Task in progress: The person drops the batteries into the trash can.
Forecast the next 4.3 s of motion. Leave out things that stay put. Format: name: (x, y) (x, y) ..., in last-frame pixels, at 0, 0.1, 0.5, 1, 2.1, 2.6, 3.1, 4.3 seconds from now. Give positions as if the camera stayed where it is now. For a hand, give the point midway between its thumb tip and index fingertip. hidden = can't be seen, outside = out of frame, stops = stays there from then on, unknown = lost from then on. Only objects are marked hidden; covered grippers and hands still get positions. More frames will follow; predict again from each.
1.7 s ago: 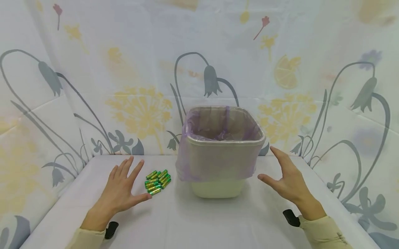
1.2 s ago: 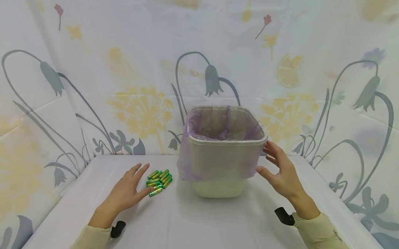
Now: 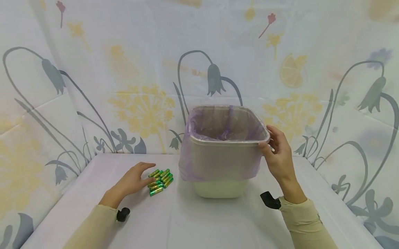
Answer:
green and gold battery: (154, 173) (154, 173) (154, 173) (154, 173) (152, 172) (151, 171) (152, 164) (214, 111)
left hand: (157, 171) (157, 171) (158, 171) (158, 172) (156, 173) (155, 174) (157, 165) (216, 114)

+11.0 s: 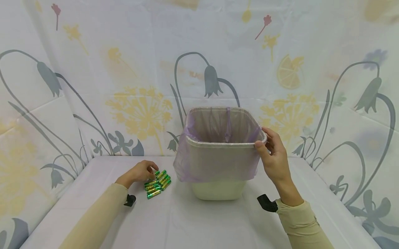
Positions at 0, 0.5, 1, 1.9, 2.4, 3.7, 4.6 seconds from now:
green and gold battery: (156, 174) (154, 173) (154, 172) (160, 139) (182, 113) (225, 130) (227, 136)
left hand: (159, 173) (159, 174) (159, 174) (165, 139) (186, 115) (227, 133) (229, 137)

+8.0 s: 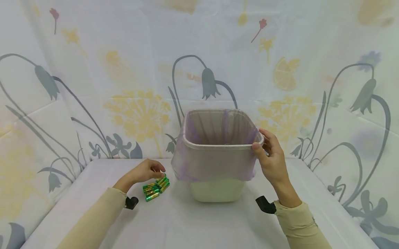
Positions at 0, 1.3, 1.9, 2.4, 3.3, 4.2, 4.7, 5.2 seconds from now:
green and gold battery: (161, 179) (159, 178) (158, 174) (158, 173) (156, 171) (162, 148) (175, 125) (206, 120)
left hand: (166, 173) (162, 176) (162, 175) (163, 174) (160, 171) (166, 148) (178, 127) (208, 122)

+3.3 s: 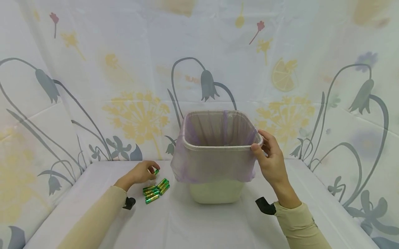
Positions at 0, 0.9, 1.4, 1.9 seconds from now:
green and gold battery: (156, 172) (161, 149) (174, 127) (204, 121)
left hand: (160, 173) (166, 150) (177, 128) (207, 123)

